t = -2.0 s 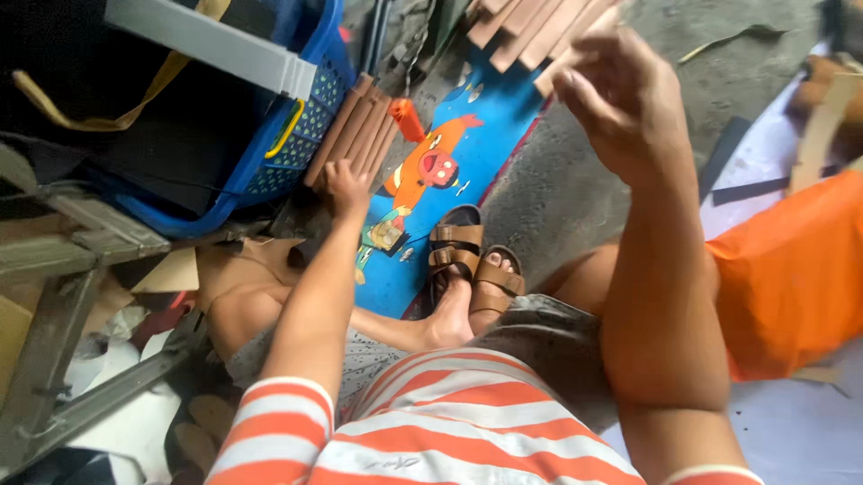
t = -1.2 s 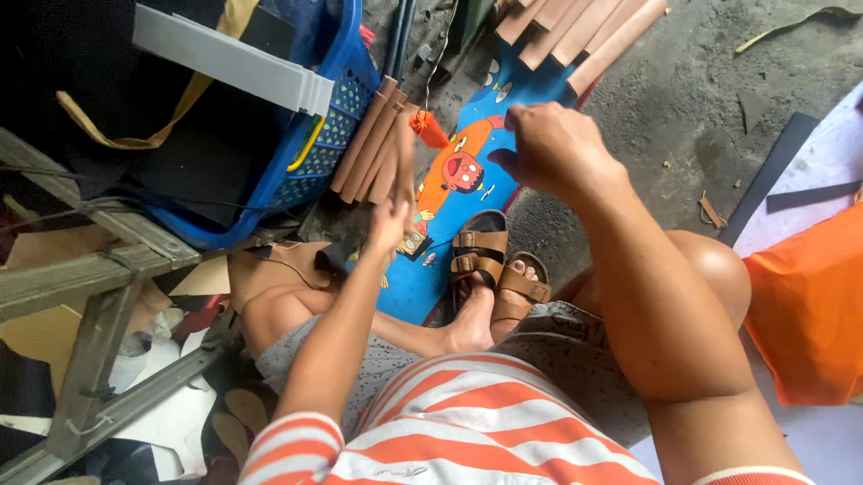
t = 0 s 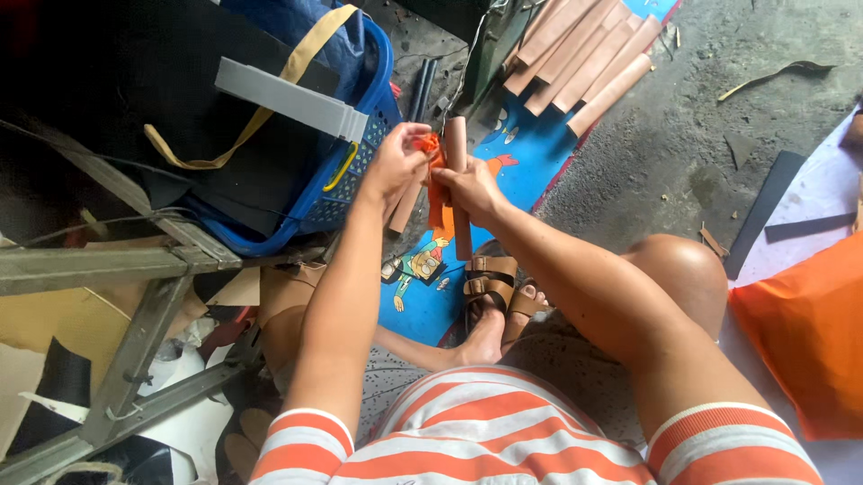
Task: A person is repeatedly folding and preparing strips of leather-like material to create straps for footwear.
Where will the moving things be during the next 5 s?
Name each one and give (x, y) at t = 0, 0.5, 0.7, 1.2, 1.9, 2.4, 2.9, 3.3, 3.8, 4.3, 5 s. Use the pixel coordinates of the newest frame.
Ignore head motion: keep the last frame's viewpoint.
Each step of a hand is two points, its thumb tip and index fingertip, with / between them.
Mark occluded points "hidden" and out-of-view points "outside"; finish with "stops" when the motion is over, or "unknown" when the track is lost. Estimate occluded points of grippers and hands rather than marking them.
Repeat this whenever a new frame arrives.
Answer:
tan leather sleeve strip: (460, 189) (457, 178) (461, 184) (452, 224) (441, 186) (468, 146) (476, 51) (468, 65) (481, 65) (479, 69) (484, 72)
orange fabric piece on a wire: (433, 172) (430, 178) (432, 177) (420, 125) (466, 83) (488, 75) (448, 122) (437, 137) (443, 183) (466, 187) (452, 176)
left hand: (437, 158)/(431, 129) (415, 170)/(440, 124) (423, 166)/(449, 134) (436, 137)/(437, 124) (461, 105)/(472, 104) (489, 160)/(487, 172) (481, 41)/(479, 64) (460, 103)/(450, 90) (444, 266)/(424, 267) (463, 180)/(469, 181) (427, 177)/(425, 171)
right hand: (431, 170)/(437, 171) (432, 162)/(437, 163) (436, 165)/(440, 170) (432, 201)/(433, 207) (431, 133)/(427, 147) (468, 83)/(461, 102) (477, 73)/(453, 103) (449, 104)/(449, 110) (461, 104)/(459, 110) (471, 116)/(508, 79) (335, 149)/(339, 133)

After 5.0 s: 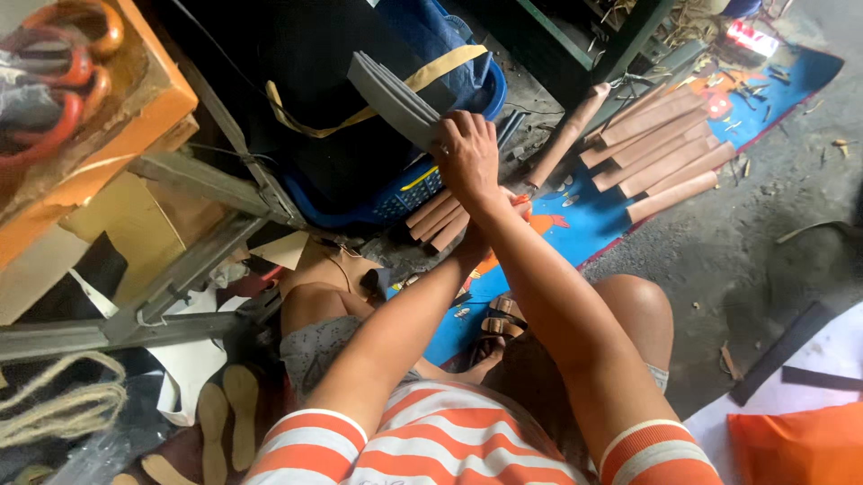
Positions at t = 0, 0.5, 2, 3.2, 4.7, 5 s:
orange fabric piece on a wire: (519, 205) (518, 208) (518, 224) stops
bunch of grey foam strips: (402, 105) (391, 116) (396, 126) stops
left hand: (497, 198)/(497, 192) (503, 203)/(499, 194) (535, 197)/(535, 194) (538, 194)/(533, 193) (510, 182)/(499, 168) (531, 188)/(523, 195)
right hand: (431, 147)/(442, 134) (432, 153)/(437, 148) (523, 207)/(527, 209) (502, 225)/(505, 227) (518, 203)/(526, 205) (526, 199)/(529, 202)

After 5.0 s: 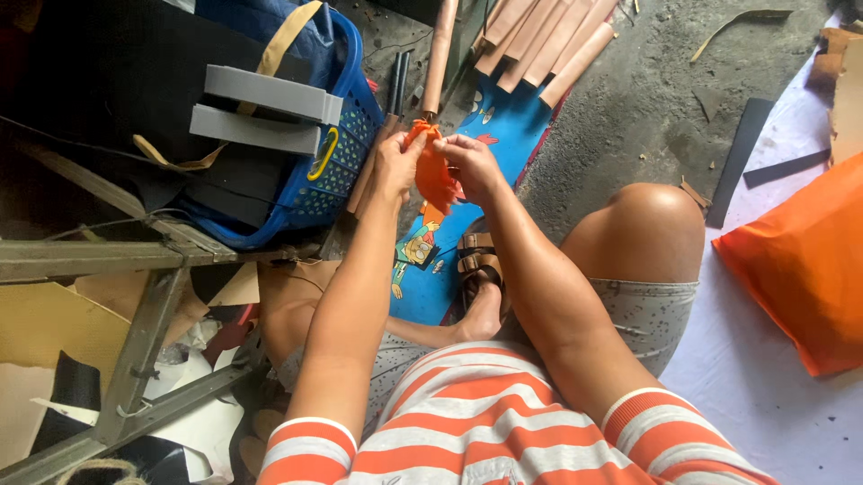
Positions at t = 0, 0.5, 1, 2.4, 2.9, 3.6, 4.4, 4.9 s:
tan leather sleeve strip: (440, 51) (440, 51) (440, 51) (433, 55) (439, 68) (437, 124) (416, 168) (395, 208)
orange fabric piece on a wire: (431, 168) (430, 168) (424, 158) (415, 187) (423, 174) (425, 200) (426, 212) hidden
left hand: (431, 132)/(429, 142) (424, 128)/(428, 122) (429, 135)/(423, 131) (427, 155)/(436, 169) (429, 171)/(439, 173) (435, 194)/(442, 181) (445, 228)/(448, 202) (422, 242)/(422, 207)
right hand: (430, 144)/(436, 146) (435, 143)/(438, 151) (444, 145)/(446, 144) (418, 95)/(423, 104) (413, 123)/(430, 125) (440, 184)/(450, 164) (436, 223)/(442, 207) (427, 241)/(436, 244)

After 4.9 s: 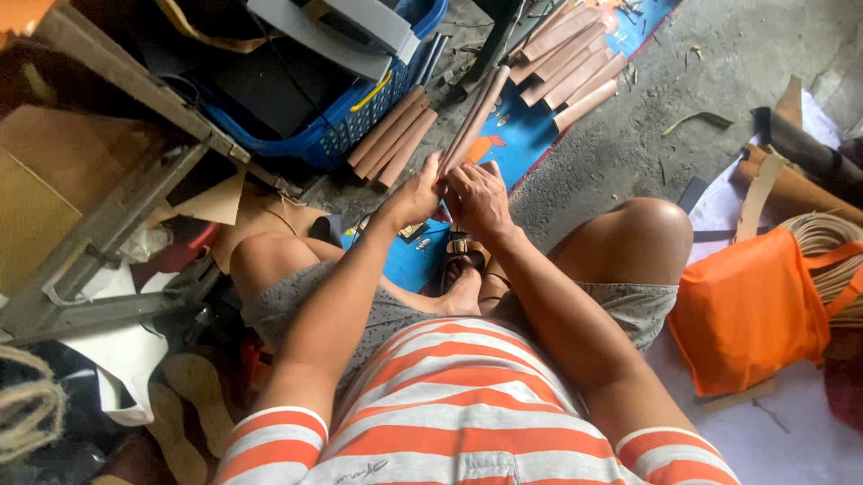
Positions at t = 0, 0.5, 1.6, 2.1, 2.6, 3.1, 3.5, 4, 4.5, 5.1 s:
tan leather sleeve strip: (473, 121) (460, 131) (432, 153) (433, 153) (431, 150) (429, 149) (436, 147) (424, 154) (411, 173) (338, 216)
left hand: (445, 181)/(448, 153) (431, 183)/(439, 201) (403, 208)/(396, 204) (408, 199)/(407, 197) (407, 205)/(406, 200) (403, 196)/(402, 195) (395, 191)/(393, 197) (388, 202)/(389, 211) (376, 215)/(374, 233) (270, 258)/(281, 263)
right hand: (446, 184)/(453, 189) (439, 189)/(445, 194) (413, 213)/(418, 216) (413, 215)/(415, 217) (403, 200)/(412, 200) (394, 201)/(409, 201) (397, 203)/(402, 196) (417, 137)/(418, 146) (418, 128)/(420, 136) (396, 179)/(398, 173)

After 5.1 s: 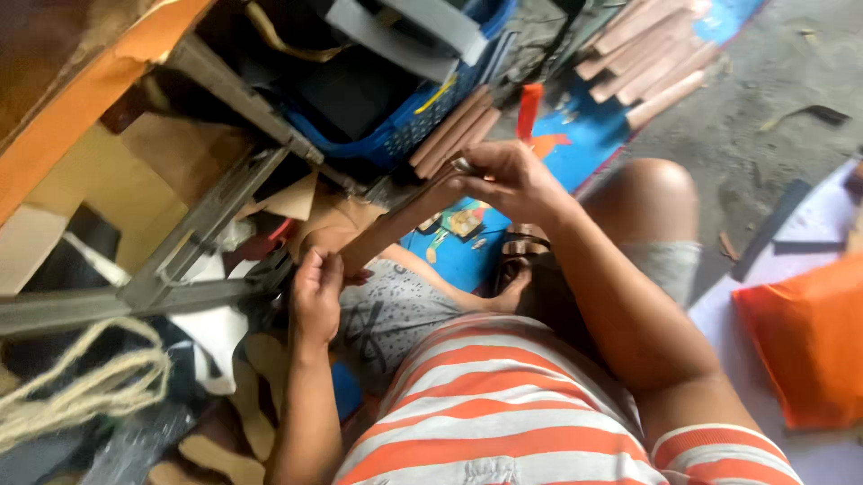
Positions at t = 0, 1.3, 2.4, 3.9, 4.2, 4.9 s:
tan leather sleeve strip: (402, 220) (594, 187) (558, 198) (539, 198) (542, 191) (552, 200)
left hand: (338, 256)/(348, 261) (544, 189)/(527, 169) (511, 195)/(506, 199) (459, 188)/(452, 198) (474, 187)/(472, 187) (469, 185)/(462, 192)
right hand: (458, 184)/(460, 179) (525, 243)/(570, 165) (616, 196)/(630, 191) (648, 199)/(650, 207) (635, 193)/(633, 196) (646, 206)/(653, 200)

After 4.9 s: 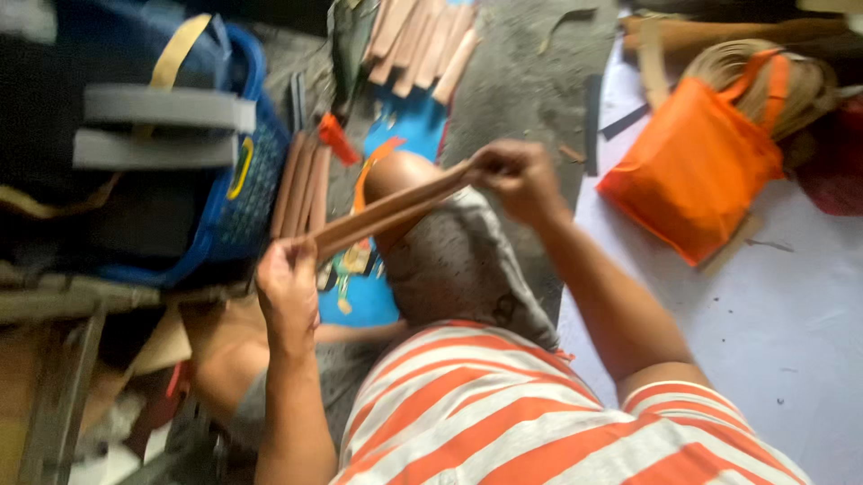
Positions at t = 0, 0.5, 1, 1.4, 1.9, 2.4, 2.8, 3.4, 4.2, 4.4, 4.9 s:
tan leather sleeve strip: (391, 212) (376, 208) (397, 195) (389, 189) (284, 223) (279, 245) (279, 253) (284, 282) (406, 185) (402, 187) (426, 178)
left hand: (312, 239)/(311, 249) (312, 228)/(312, 235) (322, 225)/(322, 235) (327, 209)/(324, 225) (229, 254)/(179, 211) (257, 232)/(254, 216) (270, 231)/(274, 224) (283, 229)/(265, 215) (358, 212)/(356, 216) (351, 215)/(353, 214) (407, 224)/(383, 181)
right hand: (467, 173)/(467, 166) (437, 168)/(448, 180) (471, 141)/(470, 146) (455, 139)/(466, 138) (332, 231)/(328, 223) (311, 251)/(311, 254) (309, 249)/(305, 249) (325, 250)/(321, 238) (453, 158)/(464, 166) (452, 155)/(464, 166) (398, 254)/(374, 183)

